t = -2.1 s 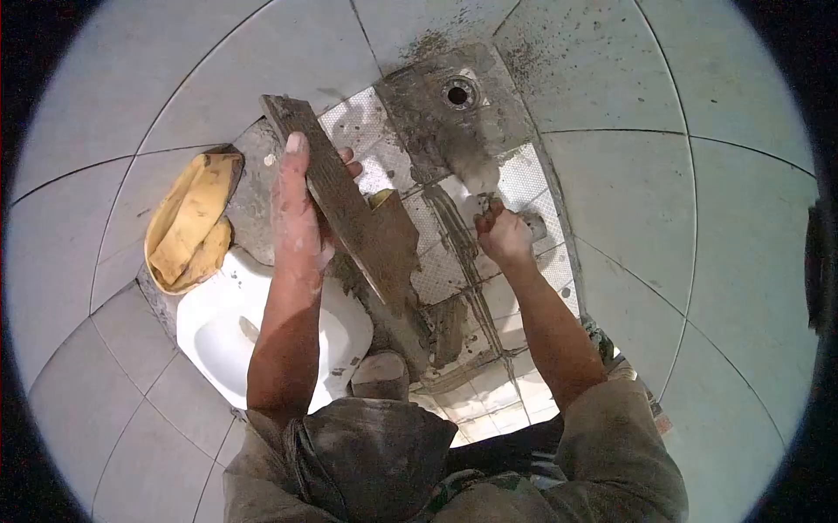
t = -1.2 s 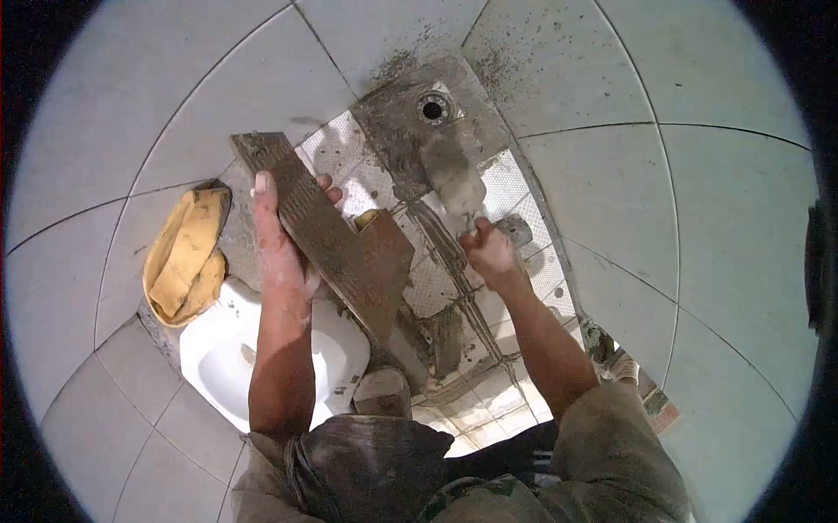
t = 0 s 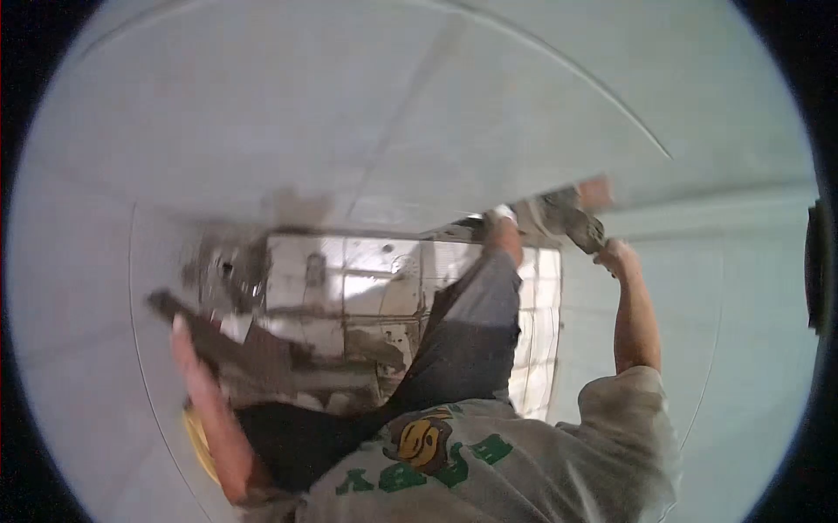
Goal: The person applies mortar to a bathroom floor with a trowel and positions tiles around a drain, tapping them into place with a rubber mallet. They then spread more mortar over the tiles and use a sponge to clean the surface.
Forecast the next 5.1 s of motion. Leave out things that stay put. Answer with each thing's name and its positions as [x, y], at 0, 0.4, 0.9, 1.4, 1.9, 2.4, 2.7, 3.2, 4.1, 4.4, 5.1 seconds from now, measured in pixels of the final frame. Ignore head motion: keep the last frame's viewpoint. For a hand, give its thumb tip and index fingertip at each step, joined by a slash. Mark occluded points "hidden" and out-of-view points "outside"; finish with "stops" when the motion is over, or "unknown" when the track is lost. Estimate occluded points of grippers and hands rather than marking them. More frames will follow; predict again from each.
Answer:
L-shaped cut floor tile: [242, 353] [212, 327] [241, 312] [243, 301] [244, 295] [245, 285] [247, 292] stops
metal mortar trowel: [579, 228] [549, 215] hidden hidden hidden hidden hidden hidden hidden hidden hidden
left hand: [175, 320]/[196, 311] [199, 292]/[174, 292] [293, 292]/[262, 262] [273, 272]/[246, 254] [267, 267]/[241, 253] [255, 277]/[234, 268] [252, 307]/[227, 298] [258, 306]/[232, 300] stops
right hand: [599, 258]/[606, 256] [563, 201]/[571, 191] [290, 262]/[299, 271] [275, 245]/[277, 249] [268, 240]/[273, 243] [262, 242]/[265, 248] [264, 242]/[267, 245] [257, 250]/[261, 238] [259, 267]/[258, 245] [262, 264]/[261, 245] [324, 270]/[323, 253]

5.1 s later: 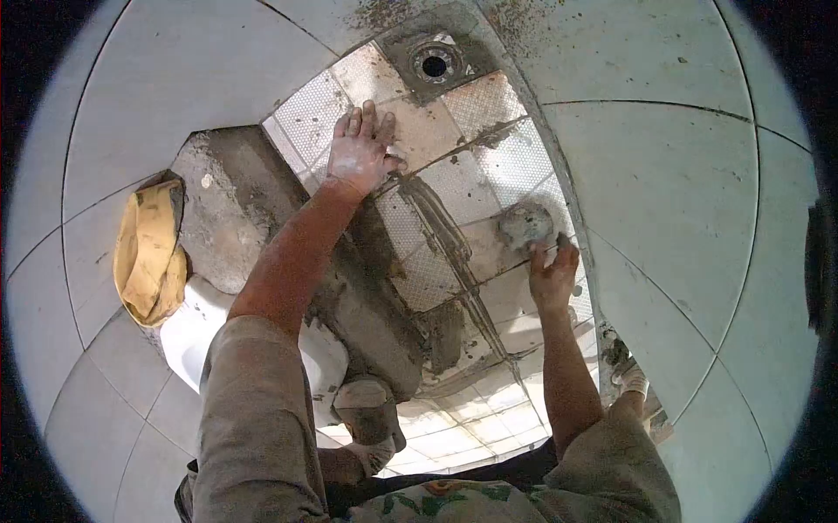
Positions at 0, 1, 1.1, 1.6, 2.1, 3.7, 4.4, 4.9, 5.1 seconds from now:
rubber mallet: [526, 229] [406, 169] [401, 171] [395, 178] [394, 177] [363, 96] [389, 107] [451, 115] [443, 105]
left hand: [404, 164]/[389, 114] [381, 149]/[388, 120] [378, 150]/[388, 119] [387, 152]/[386, 122] [384, 151]/[375, 122] [372, 153]/[364, 124] [385, 154]/[372, 127] [433, 137]/[396, 82] [437, 137]/[399, 84]
right hand: [538, 248]/[561, 233] [419, 194]/[429, 196] [416, 195]/[429, 196] [412, 202]/[427, 204] [410, 201]/[425, 200] [374, 118]/[389, 119] [397, 141]/[404, 136] [456, 142]/[453, 152] [448, 132]/[447, 149]

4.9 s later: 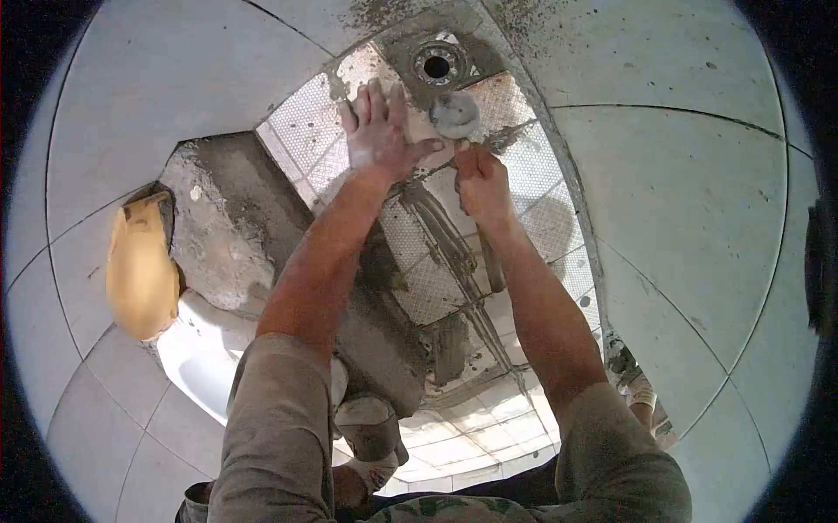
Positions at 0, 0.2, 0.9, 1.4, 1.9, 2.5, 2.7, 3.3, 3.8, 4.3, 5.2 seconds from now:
rubber mallet: [456, 119] [446, 109] [433, 99] [422, 104] [416, 103] [490, 238] [515, 268] stops
left hand: [436, 142]/[396, 84] [441, 143]/[399, 85] [431, 127]/[400, 87] [398, 131]/[388, 91] [389, 127]/[385, 95] [429, 142]/[387, 90] [437, 158]/[389, 94] unknown
right hand: [461, 149]/[458, 159] [452, 137]/[452, 156] [442, 143]/[445, 133] [433, 148]/[436, 136] [429, 141]/[437, 138] [493, 268]/[505, 262] [516, 296]/[529, 289] [528, 125]/[537, 122] [520, 107]/[522, 108] [511, 104]/[526, 108] [506, 95]/[524, 92]

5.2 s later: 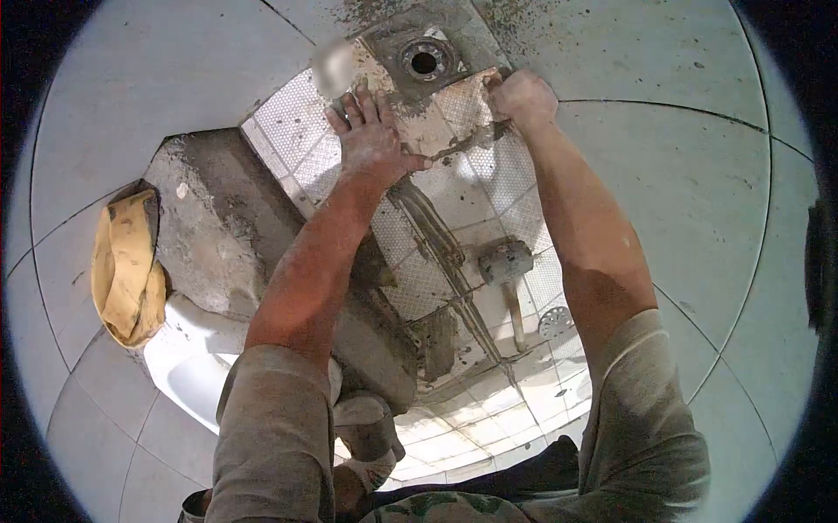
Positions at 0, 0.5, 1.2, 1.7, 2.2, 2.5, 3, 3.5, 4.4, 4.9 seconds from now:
right hand: [494, 90]/[510, 88] [492, 87]/[511, 86] [533, 199]/[544, 191] [502, 113]/[512, 107] [492, 97]/[504, 98] [496, 101]/[506, 101] [492, 100]/[509, 101] [493, 102]/[511, 101] [527, 178]/[545, 156] [507, 283]/[516, 283]

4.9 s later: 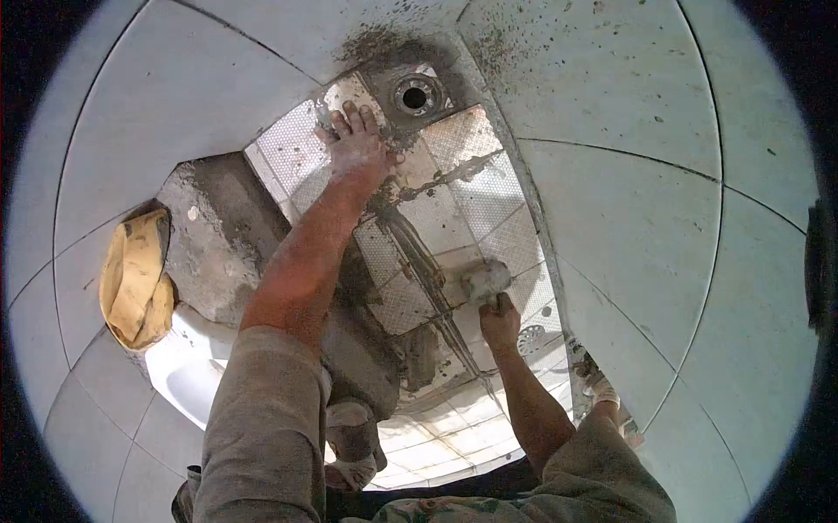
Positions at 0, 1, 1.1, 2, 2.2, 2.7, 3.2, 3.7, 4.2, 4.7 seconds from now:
rubber mallet: [486, 282] [506, 144] [505, 143] [484, 146] [485, 142] [512, 137] [512, 130] [591, 169] [524, 153] [463, 98]
right hand: [483, 303]/[493, 303] [451, 130]/[462, 120] [445, 129]/[456, 118] [439, 136]/[448, 113] [443, 135]/[451, 108] [468, 130]/[471, 100] [463, 125]/[474, 103] [517, 142]/[532, 138] [465, 132]/[477, 130] [401, 105]/[414, 90]

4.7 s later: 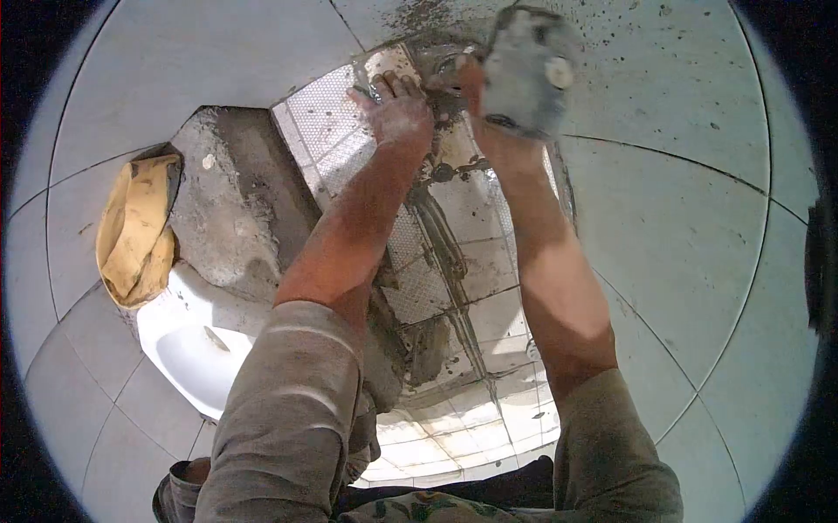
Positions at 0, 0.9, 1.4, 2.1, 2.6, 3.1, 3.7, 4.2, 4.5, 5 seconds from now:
rubber mallet: [525, 73] [515, 67] [521, 69] [519, 67] [613, 133] [533, 304] [523, 306] stops
left hand: [420, 116]/[403, 81] [423, 111]/[410, 85] [422, 110]/[411, 87] [423, 115]/[413, 90] [421, 124]/[420, 98] [352, 128]/[369, 95] [296, 165]/[287, 139] [286, 151]/[285, 131] stops
right hand: [458, 71]/[473, 58] [470, 81]/[464, 54] [518, 74]/[482, 52] [440, 76]/[460, 50] [521, 132]/[545, 105] [527, 320]/[534, 319] [546, 273]/[557, 263] [531, 187]/[535, 145] [505, 204]/[503, 163] [422, 234]/[453, 183]

